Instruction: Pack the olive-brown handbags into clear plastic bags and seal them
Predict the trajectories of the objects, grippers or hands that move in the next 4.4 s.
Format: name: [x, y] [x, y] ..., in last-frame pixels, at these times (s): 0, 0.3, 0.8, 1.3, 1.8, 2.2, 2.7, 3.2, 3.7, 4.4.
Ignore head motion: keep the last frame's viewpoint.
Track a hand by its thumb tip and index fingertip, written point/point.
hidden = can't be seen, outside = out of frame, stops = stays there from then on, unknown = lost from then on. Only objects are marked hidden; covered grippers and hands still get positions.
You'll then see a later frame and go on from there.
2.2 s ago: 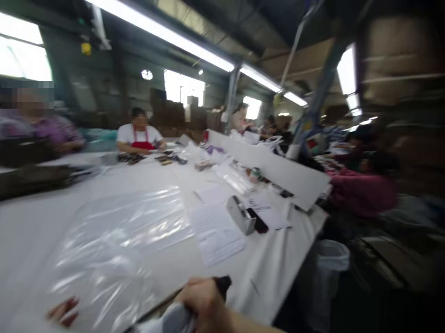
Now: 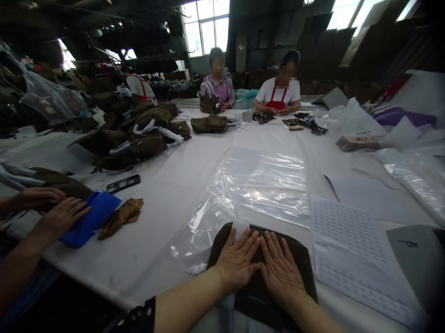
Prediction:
olive-brown handbag with wrapped handles: [259, 277] [262, 291] [236, 274] [236, 274] [236, 274] [236, 274] [235, 265] [254, 265] stops
clear plastic bag: [209, 222] [209, 222] [209, 222] [222, 178] [222, 189] [205, 191] [229, 191] [237, 186] [245, 185] [239, 195]
left hand: [260, 268]/[261, 241] [259, 270]/[260, 241] [183, 252]/[175, 247] [187, 208]/[189, 213] [193, 194]/[200, 200] [227, 197]/[224, 195] [221, 258]/[217, 237] [232, 223]/[227, 208] [227, 217]/[220, 221] [212, 167]/[211, 156]
right hand: [263, 261]/[260, 238] [264, 261]/[260, 239] [241, 215]/[248, 209] [242, 171]/[240, 176] [236, 192]/[239, 193] [220, 214]/[222, 210] [261, 192]/[264, 193] [274, 179]/[276, 184] [297, 179]/[294, 187] [259, 176]/[262, 173]

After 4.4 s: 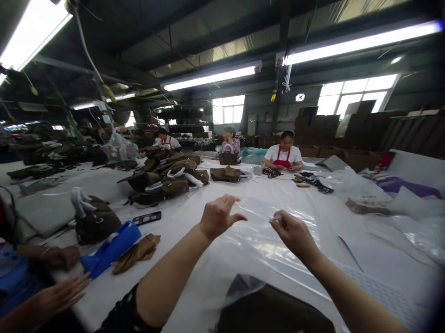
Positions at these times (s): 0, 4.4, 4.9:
olive-brown handbag with wrapped handles: [271, 310] [271, 310] outside
clear plastic bag: [257, 236] hidden [272, 289]

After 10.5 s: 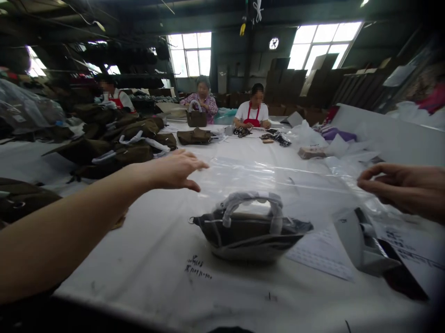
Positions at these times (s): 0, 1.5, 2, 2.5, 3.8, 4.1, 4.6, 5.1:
olive-brown handbag with wrapped handles: [250, 235] [285, 211] [276, 209] [249, 198] [241, 233] stops
clear plastic bag: [257, 213] [286, 186] [277, 185] [249, 179] [247, 250] stops
right hand: [357, 183]/[359, 185] [393, 251]/[354, 192] [342, 213]/[334, 203] [320, 154]/[315, 162] [310, 261]/[302, 254] [340, 277]/[333, 271] [341, 282]/[334, 272] [307, 237]/[306, 232]

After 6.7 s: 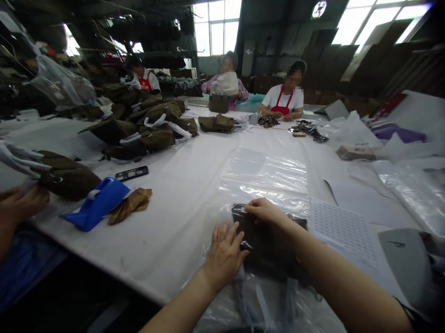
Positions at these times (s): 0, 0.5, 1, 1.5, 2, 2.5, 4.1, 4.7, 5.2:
olive-brown handbag with wrapped handles: [270, 245] [270, 245] [270, 245] [230, 225] [253, 240] [261, 239] [254, 232] [254, 236] [251, 231]
clear plastic bag: [264, 268] [258, 265] [254, 237] [239, 210] [265, 243] [272, 231] [258, 227] stops
left hand: [247, 251]/[246, 234] [220, 256]/[221, 242] unknown
right hand: [244, 210]/[248, 214] [240, 209]/[247, 212] [200, 267]/[179, 269] [288, 174]/[287, 181] [352, 242]/[352, 242] [390, 250]/[441, 244] unknown

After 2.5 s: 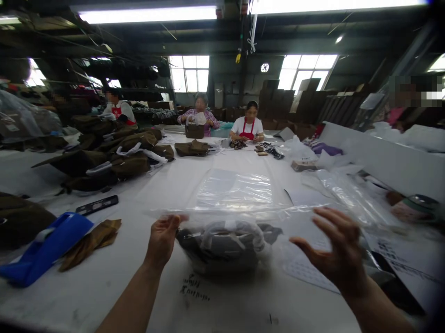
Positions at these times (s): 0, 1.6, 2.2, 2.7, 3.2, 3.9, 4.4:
olive-brown handbag with wrapped handles: [228, 246] [213, 240] [218, 243] [216, 239] [218, 244] [221, 238] [216, 228]
clear plastic bag: [233, 236] [223, 235] [223, 234] [223, 232] [233, 232] [231, 236] [222, 208]
left hand: [179, 216]/[182, 216] [187, 191]/[193, 197] [184, 192]/[188, 196] [171, 195]/[172, 195] [157, 194]/[160, 196] [166, 200]/[167, 203] [172, 166]/[169, 170]

